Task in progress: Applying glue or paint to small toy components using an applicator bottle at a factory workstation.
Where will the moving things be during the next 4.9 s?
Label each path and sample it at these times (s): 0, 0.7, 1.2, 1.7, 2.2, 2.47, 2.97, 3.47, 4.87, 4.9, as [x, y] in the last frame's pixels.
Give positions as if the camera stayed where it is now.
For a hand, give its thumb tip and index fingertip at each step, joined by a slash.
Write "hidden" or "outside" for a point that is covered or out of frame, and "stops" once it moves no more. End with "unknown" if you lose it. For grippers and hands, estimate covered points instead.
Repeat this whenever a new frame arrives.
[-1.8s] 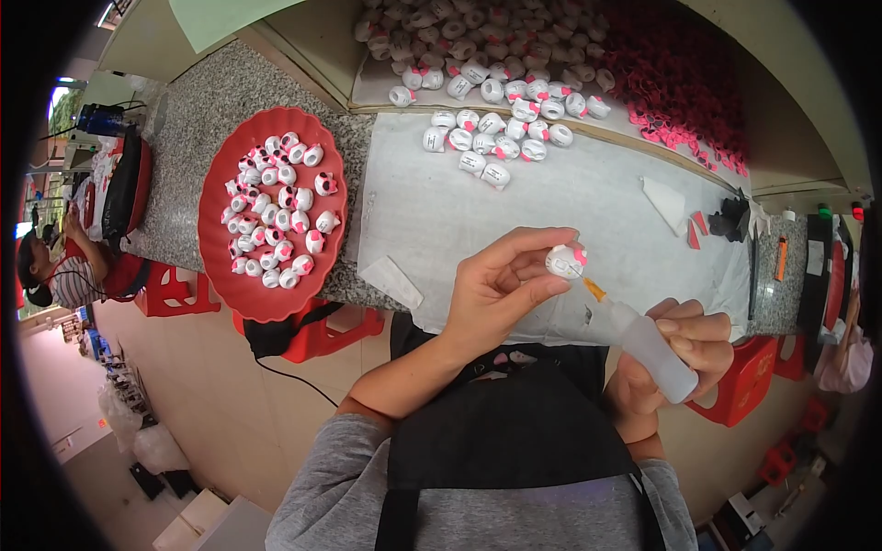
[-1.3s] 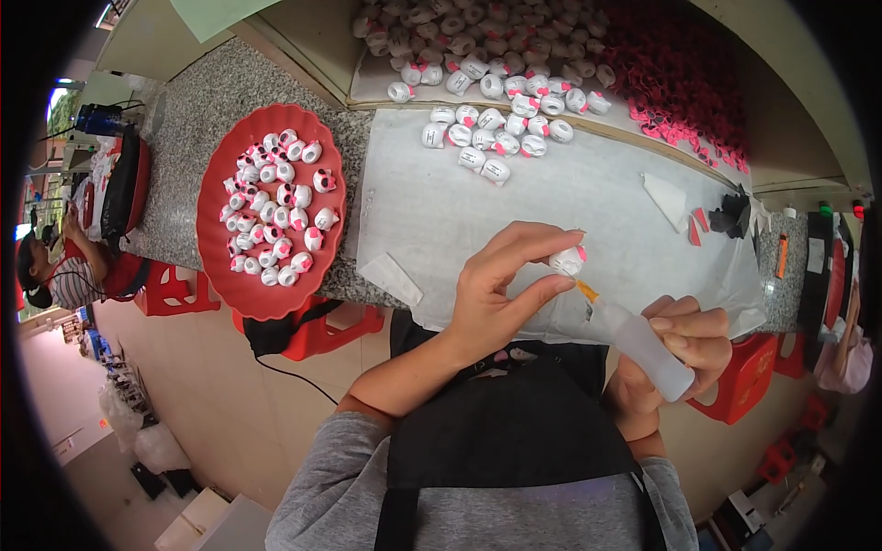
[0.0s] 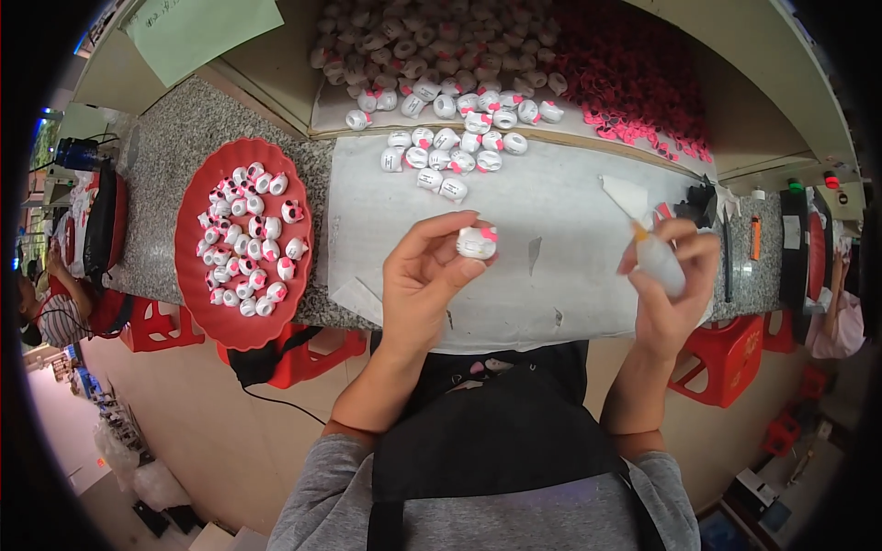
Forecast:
translucent glue bottle with orange nozzle: [659, 262] [645, 131] [597, 273] [590, 277] [574, 275] [577, 278] [579, 273] [578, 273] [596, 278] [594, 276]
white toy cat head with pink bow: [477, 242] [461, 239] [499, 261] [513, 275] [516, 281] [522, 286] [524, 277] [522, 274] [487, 315] [483, 315]
left hand: [485, 269]/[474, 215] [476, 260]/[464, 214] [505, 276]/[497, 236] [518, 289]/[517, 250] [512, 297]/[520, 258] [514, 298]/[522, 269] [517, 293]/[529, 255] [518, 290]/[527, 251] [524, 298]/[540, 260] [522, 300]/[537, 262]
right hand: [634, 270]/[669, 241] [617, 133]/[623, 132] [547, 283]/[555, 270] [539, 281]/[551, 267] [522, 300]/[529, 257] [528, 302]/[533, 265] [532, 293]/[535, 256] [535, 289]/[539, 253] [550, 288]/[552, 256] [550, 288]/[553, 257]

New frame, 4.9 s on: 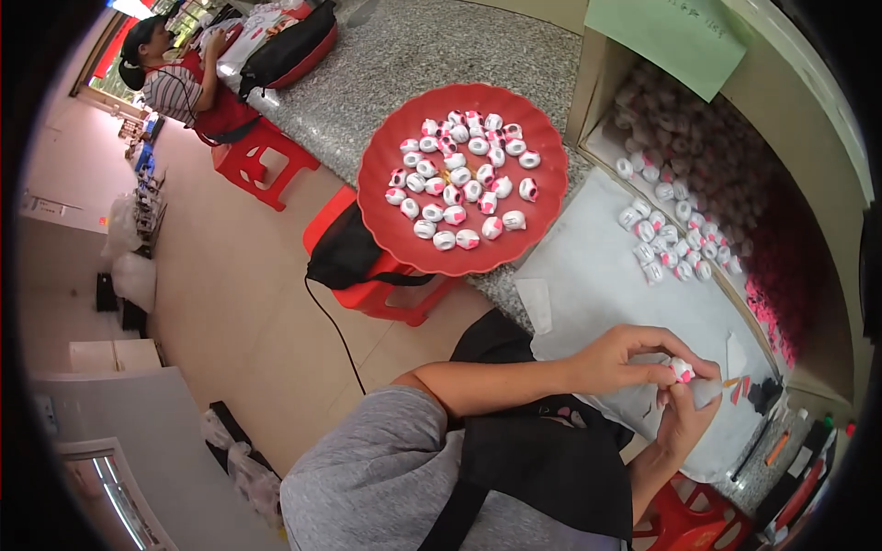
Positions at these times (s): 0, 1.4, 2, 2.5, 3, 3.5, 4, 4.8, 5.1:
translucent glue bottle with orange nozzle: [704, 391] [702, 418] [719, 402] [736, 442] [708, 452] stops
white toy cat head with pink bow: [679, 371] [517, 225] stops
white toy cat head with pink bow: [733, 264] hidden [703, 343] [693, 355] [689, 362] stops
left hand: [672, 378]/[692, 359] [724, 267]/[738, 262] [691, 341]/[697, 322] [669, 373]/[684, 339] [670, 378]/[684, 341] [669, 380]/[683, 343] [668, 384]/[683, 347] [665, 389]/[685, 359] [666, 382]/[687, 353]
right hand: [675, 382]/[687, 362] [687, 410]/[707, 384] [713, 413]/[732, 383] [735, 455]/[751, 435] [685, 464]/[718, 454] [666, 457]/[714, 458] [686, 461]/[716, 460] [688, 451]/[715, 456] [696, 447]/[721, 453]

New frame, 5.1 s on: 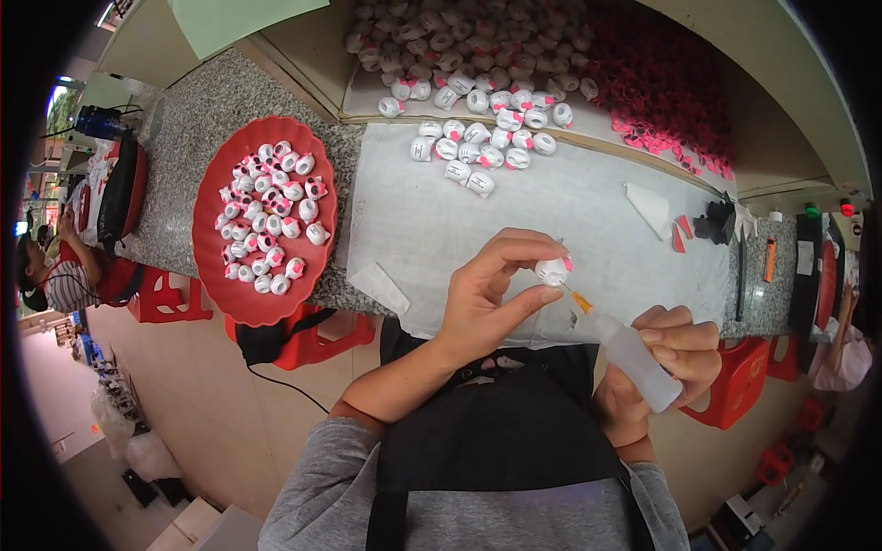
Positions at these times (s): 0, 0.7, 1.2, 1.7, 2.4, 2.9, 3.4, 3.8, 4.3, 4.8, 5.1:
translucent glue bottle with orange nozzle: [637, 362] [635, 129] [635, 210] [619, 253] [623, 282] [614, 290] [605, 296] [605, 295] [607, 294] [609, 293] [603, 277]
white toy cat head with pink bow: [553, 270] [472, 213] [532, 238] [550, 260] [551, 266] [547, 270] [557, 289] [561, 288] [562, 283] [566, 285] [484, 267]
tiny pink toy sunglasses: hidden hidden [585, 199] [569, 255] [558, 283] [546, 280] [558, 299] [562, 298] [561, 292] [458, 280] [385, 271]
left hand: [554, 296]/[556, 253] [477, 240]/[458, 188] [524, 258]/[519, 214] [550, 291]/[550, 242] [545, 285]/[553, 256] [546, 297]/[545, 255] [546, 307]/[551, 278] [547, 308]/[554, 276] [548, 304]/[558, 268] [553, 306]/[561, 273] [476, 287]/[473, 257]
right hand: [616, 368]/[666, 353] [632, 133]/[643, 119] [598, 205]/[598, 199] [575, 256]/[583, 248] [576, 287]/[586, 279] [571, 291]/[591, 264] [555, 309]/[567, 274] [557, 310]/[567, 275] [562, 301]/[569, 266] [563, 309]/[566, 273] [568, 285]/[563, 234]

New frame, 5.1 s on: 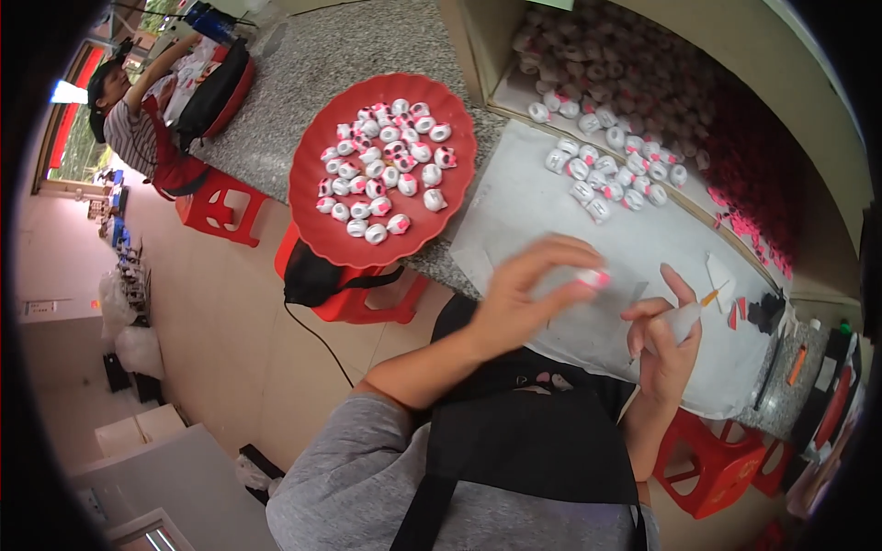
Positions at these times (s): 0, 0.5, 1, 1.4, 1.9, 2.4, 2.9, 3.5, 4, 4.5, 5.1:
translucent glue bottle with orange nozzle: [681, 321] [700, 335] [718, 341] [729, 399] [699, 404] [694, 405] [699, 402] [690, 404] [680, 400] [702, 381] [740, 229]
white toy cat head with pink bow: [591, 280] [415, 208] stops
white toy cat head with pink bow: [598, 209] [598, 210] [643, 268] [641, 298] [638, 302] hidden hidden [643, 311] [638, 306] [627, 282] [570, 218]
tiny pink toy sunglasses: [502, 252] [414, 211] stops
left hand: [582, 294]/[592, 266] [595, 220]/[599, 201] [637, 280]/[644, 255] [637, 325]/[640, 277] [635, 331]/[634, 279] unknown
right hand: [654, 318]/[659, 276] [683, 328]/[692, 288] [718, 350]/[731, 317] [725, 412]/[752, 383] [655, 416]/[719, 402] [656, 418]/[714, 405] [659, 409]/[720, 403] [662, 410]/[710, 404] [661, 401]/[703, 400] [679, 381]/[727, 377] [727, 227]/[740, 224]

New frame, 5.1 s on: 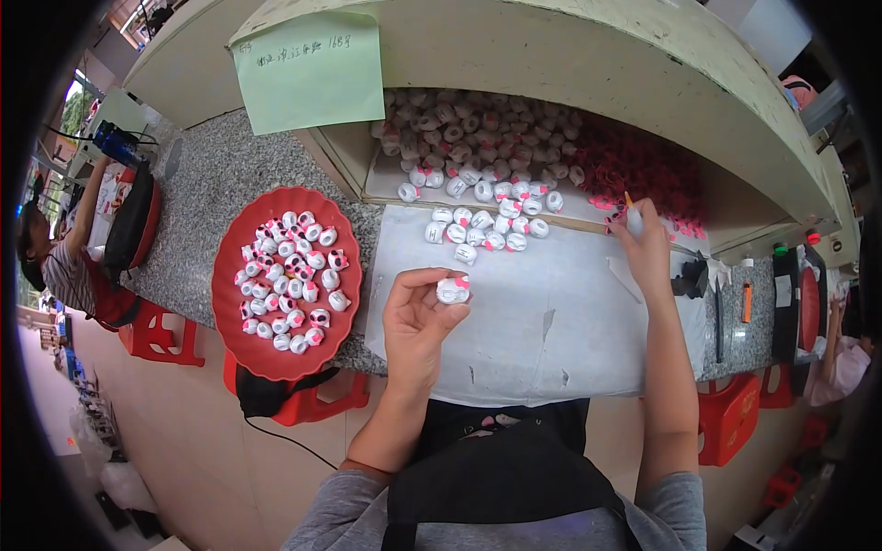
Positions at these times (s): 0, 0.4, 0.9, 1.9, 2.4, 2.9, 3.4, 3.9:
translucent glue bottle with orange nozzle: [634, 220] [643, 239] [608, 326] [610, 345] [607, 354] [606, 356] [606, 358] [596, 350]
white toy cat head with pink bow: [453, 291] [490, 303] [559, 340] [556, 338] [558, 344] [566, 359] [567, 362] [551, 350]
tiny pink toy sunglasses: [611, 220] [620, 230] [563, 311] [556, 348] [560, 351] [567, 366] [568, 369] [554, 356]
left hand: [465, 309]/[440, 273] [500, 324]/[481, 287] [561, 361]/[555, 325] [549, 350]/[553, 326] [550, 358]/[553, 329] [556, 373]/[560, 352] [554, 377]/[562, 355] [546, 367]/[553, 342]
right hand: [621, 225]/[633, 216] [620, 235]/[619, 218] [573, 314]/[577, 303] [572, 347]/[581, 341] [571, 356]/[585, 323] [561, 375]/[570, 346] [564, 377]/[571, 347] [562, 365]/[563, 334]

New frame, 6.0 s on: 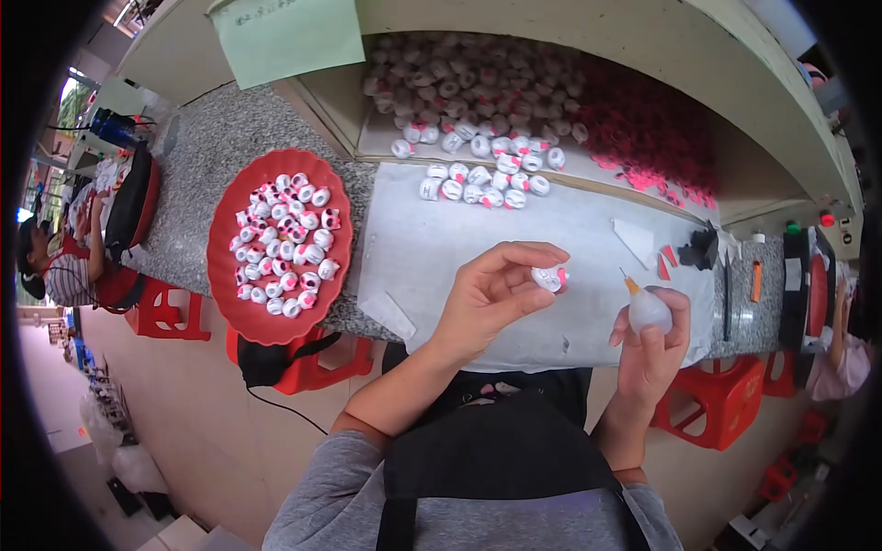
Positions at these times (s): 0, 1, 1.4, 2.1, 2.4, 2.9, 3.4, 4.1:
translucent glue bottle with orange nozzle: [648, 311] [638, 387] [641, 389] [638, 389] [635, 387] [635, 380] [639, 208] [626, 198]
white toy cat head with pink bow: [550, 278] [554, 307] [554, 306] [559, 309] [558, 312] [555, 305] [484, 259] [495, 250]
left hand: [546, 300]/[548, 262] [554, 334]/[548, 288] [555, 331]/[547, 285] [559, 338]/[557, 290] [559, 337]/[562, 296] [556, 328]/[562, 291] [495, 285]/[483, 238] [497, 272]/[482, 226]
right hand: [647, 329]/[656, 290] [610, 417]/[653, 376] [613, 414]/[660, 378] [608, 407]/[657, 381] [606, 409]/[652, 377] [606, 391]/[653, 370] [624, 217]/[633, 197] [625, 201]/[623, 186]

